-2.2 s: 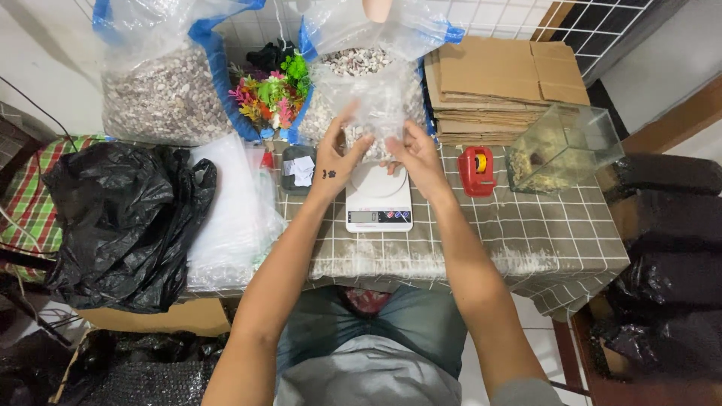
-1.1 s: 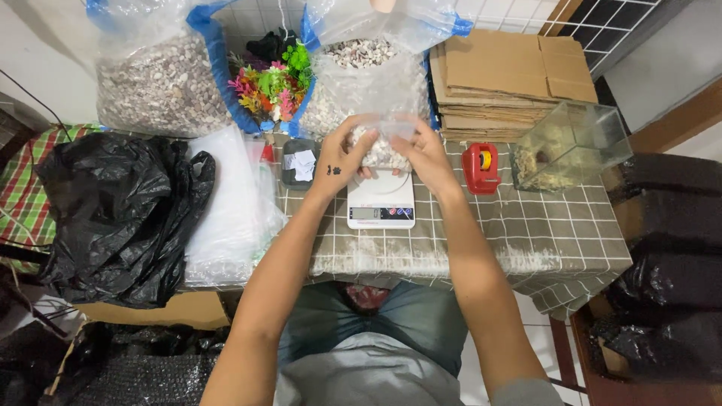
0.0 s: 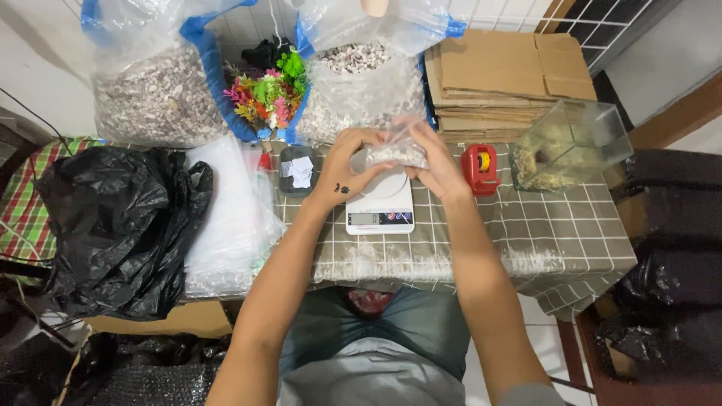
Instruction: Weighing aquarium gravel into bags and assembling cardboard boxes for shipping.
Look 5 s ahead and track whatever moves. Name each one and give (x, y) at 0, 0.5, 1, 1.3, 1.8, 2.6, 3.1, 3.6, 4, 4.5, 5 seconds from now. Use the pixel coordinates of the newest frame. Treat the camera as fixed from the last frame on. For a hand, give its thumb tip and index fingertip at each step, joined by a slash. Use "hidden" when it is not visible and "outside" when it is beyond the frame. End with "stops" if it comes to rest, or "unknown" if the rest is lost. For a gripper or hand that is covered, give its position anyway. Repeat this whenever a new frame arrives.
small clear bag of gravel: (395, 152) (374, 150) (380, 167) (384, 171) (372, 171) hidden hidden (369, 220) stops
brown cardboard box: (513, 64) (513, 64) (513, 64) (513, 64) (512, 66) (460, 73) (366, 199) (367, 212) (358, 223) (376, 224) (375, 233)
left hand: (395, 167)/(382, 149) (365, 134)/(355, 123) (369, 143)/(367, 144) (380, 154)/(376, 157) (374, 151)/(372, 152) (355, 138)/(363, 133) (287, 201)/(271, 172) (277, 231)/(243, 184) (264, 228)/(256, 203) (295, 251)/(290, 225) (304, 276)/(327, 216)
right hand: (410, 129)/(404, 119) (391, 138)/(392, 134) (411, 130)/(414, 121) (443, 117)/(450, 98) (469, 89)/(463, 87) (404, 197)/(398, 204) (432, 208)/(481, 157) (430, 204)/(475, 163) (428, 211)/(455, 157) (455, 229)/(465, 162) (440, 219)/(464, 165)

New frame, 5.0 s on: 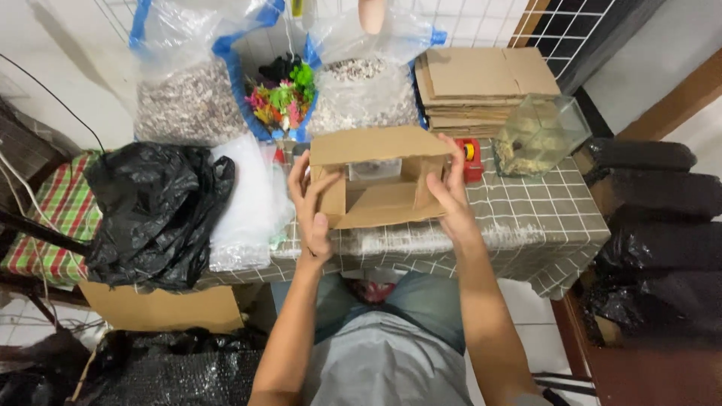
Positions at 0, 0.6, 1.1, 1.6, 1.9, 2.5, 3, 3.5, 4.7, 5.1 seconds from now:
brown cardboard box: (378, 177) (377, 199) (374, 196) (373, 187) (378, 185) (381, 197) stops
left hand: (321, 216)/(338, 175) (317, 182)/(329, 166) (305, 184)/(297, 160) (313, 200)/(329, 184) (318, 202)/(339, 179) (328, 202)/(343, 181) (325, 207)/(342, 192) (371, 226)/(353, 190) (315, 175)/(317, 149) (335, 185)/(319, 160)
right hand: (430, 174)/(447, 133) (429, 177)/(430, 148) (429, 173)/(425, 149) (474, 209)/(438, 152) (469, 225)/(422, 160) (424, 199)/(422, 175) (432, 197)/(442, 167) (432, 184)/(426, 168) (448, 170)/(430, 146) (441, 173)/(431, 146)

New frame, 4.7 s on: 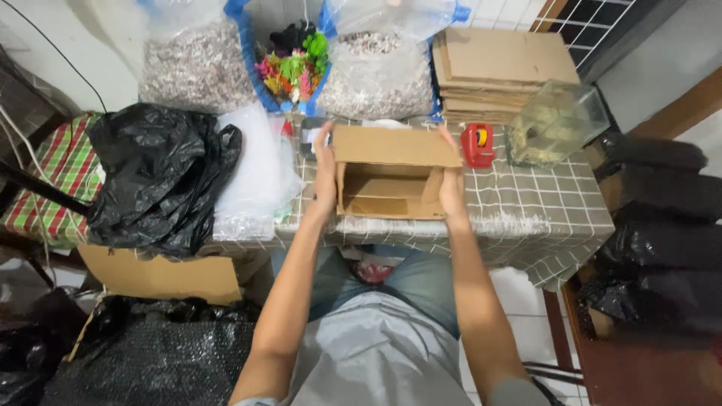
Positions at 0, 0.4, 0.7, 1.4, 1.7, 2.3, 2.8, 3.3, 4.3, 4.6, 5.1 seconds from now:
brown cardboard box: (393, 173) (391, 175) (398, 165) (393, 158) (398, 154) (384, 155) (403, 148) (358, 136) (395, 137) stops
left hand: (327, 148)/(329, 122) (346, 160)/(330, 133) (342, 160)/(335, 131) (336, 162)/(332, 135) (332, 169)/(338, 131) (335, 162)/(324, 144) (360, 175)/(327, 137) (365, 185)/(332, 141) (378, 193)/(359, 142) (389, 214)/(362, 147) (385, 194)/(364, 145)
right hand: (461, 153)/(445, 128) (453, 155)/(445, 128) (458, 155)/(449, 127) (451, 156)/(452, 139) (455, 155)/(450, 134) (469, 169)/(443, 138) (452, 160)/(470, 138) (367, 205)/(412, 166) (402, 172)/(425, 135) (415, 172)/(428, 137) (416, 168)/(423, 136)

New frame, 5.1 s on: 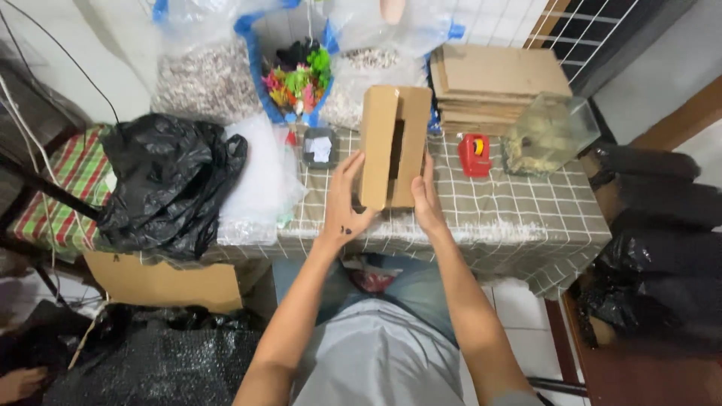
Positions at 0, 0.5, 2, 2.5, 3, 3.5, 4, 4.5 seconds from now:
brown cardboard box: (395, 148) (405, 136) (413, 145) (414, 146) (411, 146) (413, 146) (409, 147) (393, 165)
left hand: (384, 201)/(364, 154) (368, 184)/(386, 175) (391, 207)/(392, 202) (384, 209)/(387, 204) (384, 200)/(394, 189) (385, 206)/(396, 197) (386, 171)/(381, 177) (414, 149)/(402, 94)
right hand: (413, 176)/(421, 146) (419, 187)/(426, 145) (441, 179)/(420, 174) (439, 171)/(422, 164) (441, 176)/(415, 175) (409, 176)/(428, 159) (395, 188)/(435, 149) (404, 140)/(402, 122)

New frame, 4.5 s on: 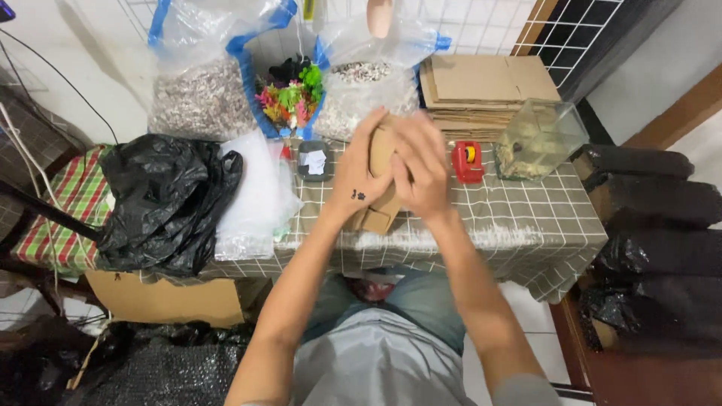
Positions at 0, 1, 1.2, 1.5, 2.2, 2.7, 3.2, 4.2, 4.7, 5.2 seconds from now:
brown cardboard box: (381, 175) (383, 178) (383, 175) (378, 175) (378, 175) (366, 180) (347, 137) (393, 150) (391, 168) (390, 174)
left hand: (402, 159)/(386, 106) (370, 156)/(381, 115) (374, 159)/(386, 122) (358, 161)/(379, 135) (370, 173)/(389, 154) (341, 142)/(328, 110) (295, 138)/(273, 141) (316, 164)/(325, 144) (353, 184)/(347, 143) (367, 184)/(346, 134)
right hand: (390, 151)/(387, 133) (385, 156)/(384, 120) (378, 148)/(388, 121) (378, 143)/(384, 132) (389, 132)/(391, 130) (354, 151)/(357, 150) (428, 154)/(420, 134) (433, 166)/(455, 134) (433, 187)/(432, 150) (426, 193)/(442, 158)

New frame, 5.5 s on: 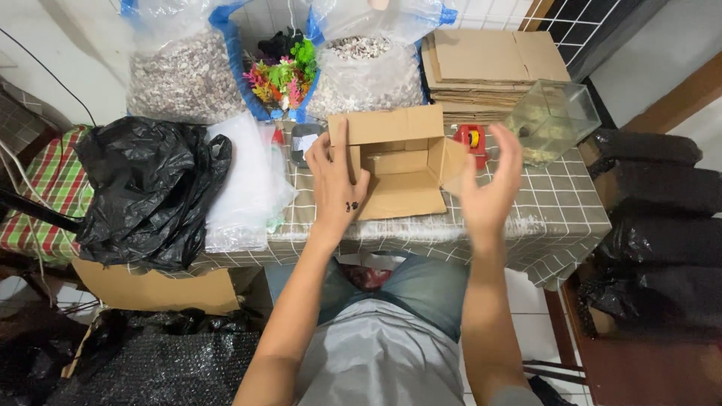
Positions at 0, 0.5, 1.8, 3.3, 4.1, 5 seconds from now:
brown cardboard box: (391, 161) (395, 163) (393, 161) (299, 132) (333, 123) (342, 42)
left hand: (359, 174)/(341, 122) (334, 167)/(334, 132) (348, 143)/(351, 121) (235, 150)/(226, 134) (265, 128)/(260, 112) (271, 147)/(275, 138)
right hand: (472, 158)/(493, 126) (381, 213)/(385, 133) (381, 202)/(416, 140) (366, 159)/(377, 135) (420, 110)/(411, 102) (349, 133)/(344, 123)

